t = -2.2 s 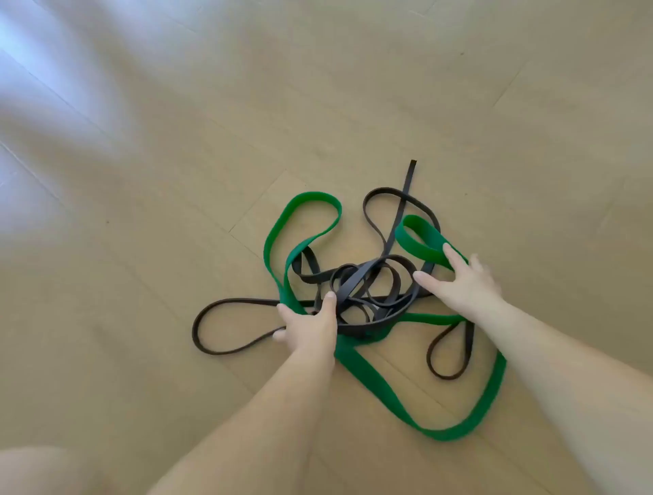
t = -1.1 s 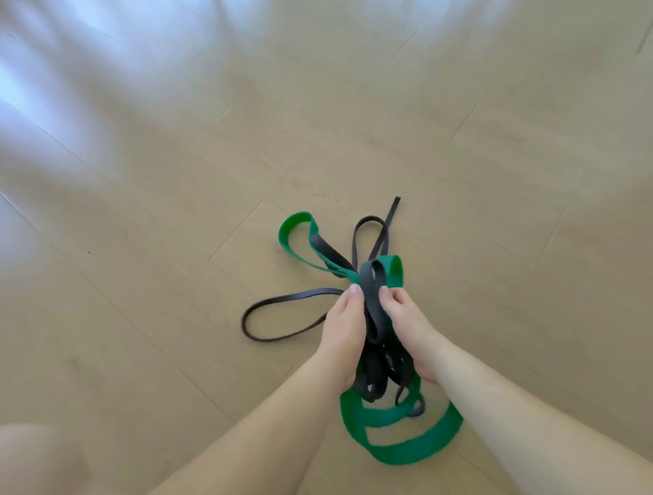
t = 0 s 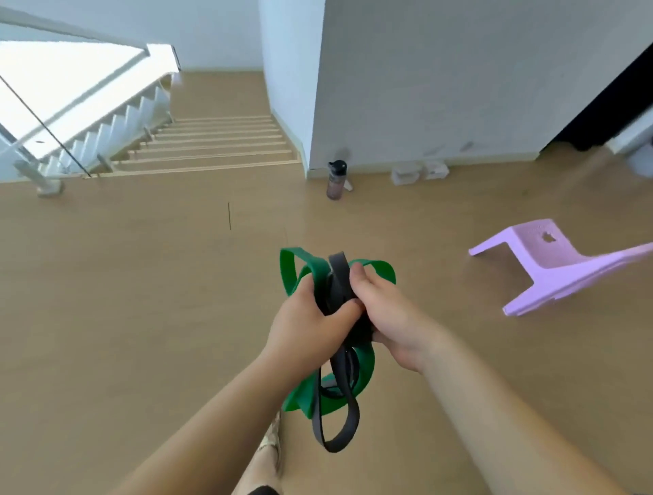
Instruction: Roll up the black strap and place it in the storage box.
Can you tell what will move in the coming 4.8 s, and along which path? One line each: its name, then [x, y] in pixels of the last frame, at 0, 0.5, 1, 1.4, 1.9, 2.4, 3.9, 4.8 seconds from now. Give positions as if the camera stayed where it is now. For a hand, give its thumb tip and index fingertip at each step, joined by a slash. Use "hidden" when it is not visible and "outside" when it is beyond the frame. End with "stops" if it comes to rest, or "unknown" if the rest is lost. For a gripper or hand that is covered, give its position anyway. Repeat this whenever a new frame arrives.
wide black strap: [343, 306] [495, 149] [536, 79] [504, 72] [490, 92] [454, 154] [469, 130] [477, 129]
green band tangled with thin black band: [332, 342] [484, 165] [534, 89] [501, 75] [495, 97] [459, 159] [444, 191] [444, 191]
left hand: [360, 302]/[345, 294] [518, 148]/[496, 152] [550, 79]/[534, 81] [515, 70]/[500, 77] [501, 87]/[488, 92] [460, 155]/[446, 158] [469, 143]/[466, 142] [474, 135]/[473, 123]
right hand: [352, 264]/[329, 277] [513, 128]/[494, 153] [547, 63]/[531, 72] [510, 64]/[501, 70] [492, 86]/[484, 96] [458, 149]/[454, 156] [476, 116]/[475, 118] [479, 131]/[479, 129]

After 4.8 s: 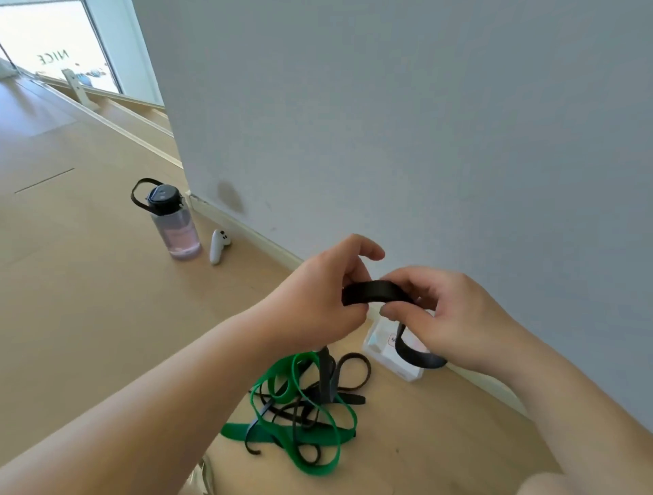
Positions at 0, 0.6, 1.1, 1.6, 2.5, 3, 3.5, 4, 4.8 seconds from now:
wide black strap: [377, 292] [393, 314] [376, 276] [420, 273] [396, 296] [420, 309] [401, 316] [410, 315] [408, 305]
left hand: [361, 304]/[380, 258] [348, 320]/[355, 299] [377, 286]/[383, 250] [346, 323]/[352, 312] [387, 312]/[401, 289] [382, 312]/[391, 282] [361, 354]/[372, 345] [392, 325]/[395, 302] [357, 306]/[375, 298]
right hand: [385, 306]/[372, 293] [449, 328]/[444, 334] [392, 287]/[386, 281] [464, 278]/[466, 288] [406, 296]/[409, 294] [453, 338]/[450, 329] [413, 317]/[418, 311] [431, 356]/[427, 343] [446, 308]/[439, 312]

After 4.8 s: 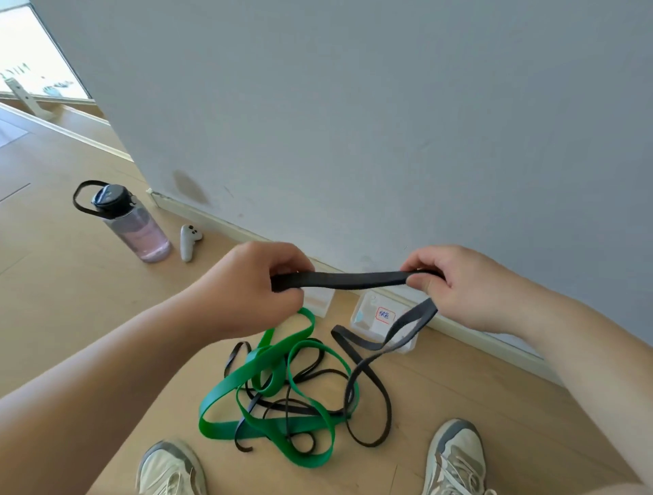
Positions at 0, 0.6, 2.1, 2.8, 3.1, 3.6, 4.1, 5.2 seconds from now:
wide black strap: [359, 280] [337, 288] [393, 331] [348, 256] [360, 279] [376, 300] [364, 283] [364, 288]
left hand: [297, 290]/[317, 276] [342, 308]/[357, 274] [351, 258]/[363, 240] [333, 255]/[346, 243] [318, 234]/[322, 226] [339, 249]/[354, 238] [329, 252]/[346, 231] [333, 255]/[329, 236]
right hand: [407, 276]/[400, 282] [349, 304]/[341, 276] [366, 273]/[362, 255] [359, 262]/[351, 265] [350, 250]/[344, 250] [365, 237]/[367, 249] [356, 249]/[346, 256] [346, 254]/[344, 242]

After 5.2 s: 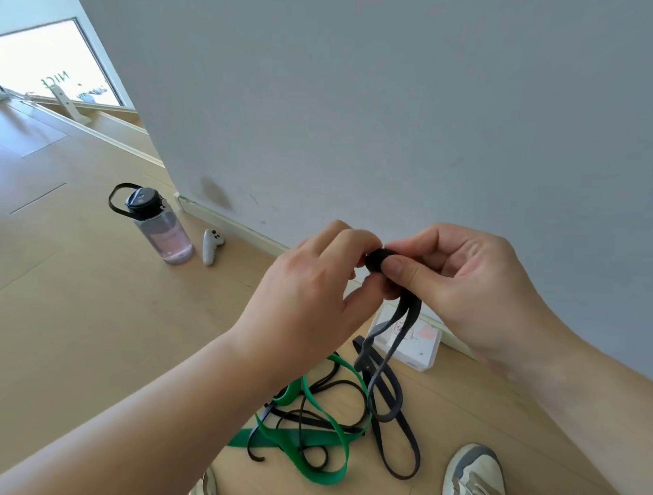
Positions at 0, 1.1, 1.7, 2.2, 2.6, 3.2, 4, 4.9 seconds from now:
wide black strap: [404, 301] [386, 255] [387, 266] [385, 254] [399, 269] [392, 270] [384, 264] [396, 260]
left hand: [374, 267]/[370, 248] [365, 261]/[362, 260] [374, 275]/[385, 239] [369, 259]/[358, 255] [378, 280]/[375, 278] [385, 271]/[373, 255] [383, 283]/[391, 248] [386, 273]/[389, 234]
right hand: [387, 266]/[385, 255] [392, 258]/[394, 266] [400, 267]/[395, 265] [397, 271]/[391, 250] [403, 271]/[397, 252] [410, 259]/[402, 247] [393, 276]/[393, 255] [413, 254]/[418, 246]

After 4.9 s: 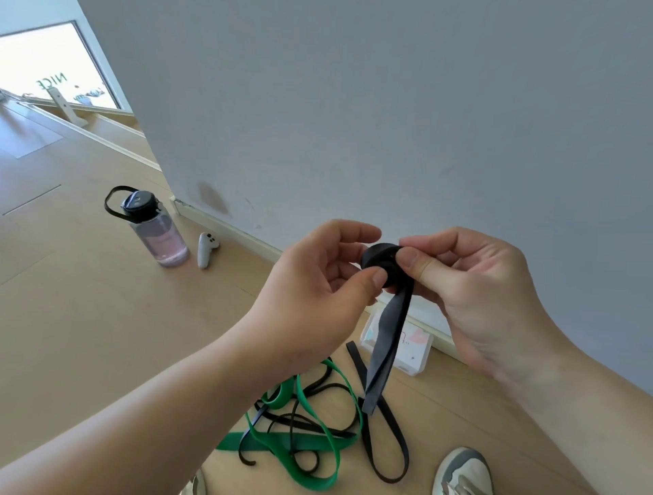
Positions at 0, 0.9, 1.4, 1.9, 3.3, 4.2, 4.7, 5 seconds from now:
wide black strap: [384, 264] [365, 274] [385, 250] [378, 268] [375, 269] [373, 269] [373, 250] [374, 273]
left hand: [374, 277]/[377, 240] [357, 286]/[378, 259] [377, 268]/[367, 251] [360, 271]/[368, 248] [372, 281]/[358, 241] [365, 278]/[365, 237] [354, 268]/[350, 243] [361, 280]/[365, 239]
right hand: [400, 258]/[404, 251] [380, 281]/[373, 269] [404, 253]/[405, 234] [387, 269]/[401, 256] [392, 267]/[379, 251] [396, 269]/[384, 255] [402, 263]/[394, 241] [391, 278]/[386, 265]

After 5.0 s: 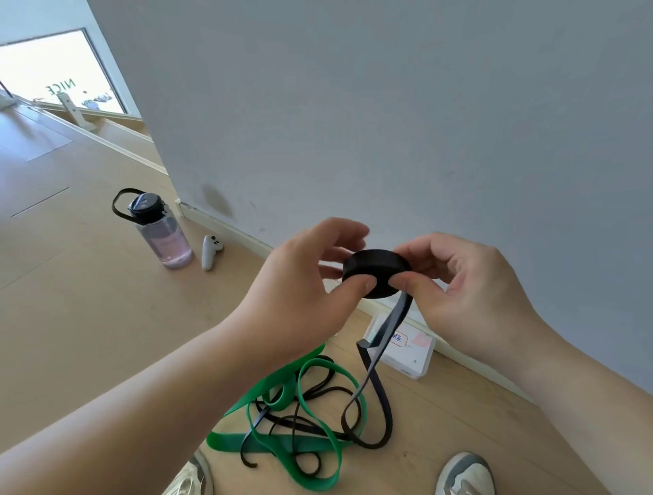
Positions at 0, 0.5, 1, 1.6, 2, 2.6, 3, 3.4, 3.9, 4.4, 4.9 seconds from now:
wide black strap: [377, 272] [373, 246] [381, 266] [385, 275] [389, 254] [377, 240] [380, 274] [372, 241] [374, 266] [380, 271] [383, 250]
left hand: [364, 279]/[368, 239] [354, 254]/[356, 237] [353, 270]/[361, 256] [361, 274]/[381, 247] [360, 263]/[356, 238] [352, 251]/[344, 224] [357, 266]/[378, 234] [347, 248]/[348, 213] [346, 259]/[368, 232] [361, 271]/[368, 234] [355, 258]/[363, 219]
right hand: [394, 278]/[389, 264] [396, 262]/[402, 220] [398, 266]/[406, 247] [399, 271]/[399, 258] [405, 254]/[412, 225] [408, 246]/[412, 219] [394, 271]/[399, 252] [401, 254]/[409, 218] [397, 263]/[399, 237] [404, 263]/[385, 243] [410, 248]/[418, 219]

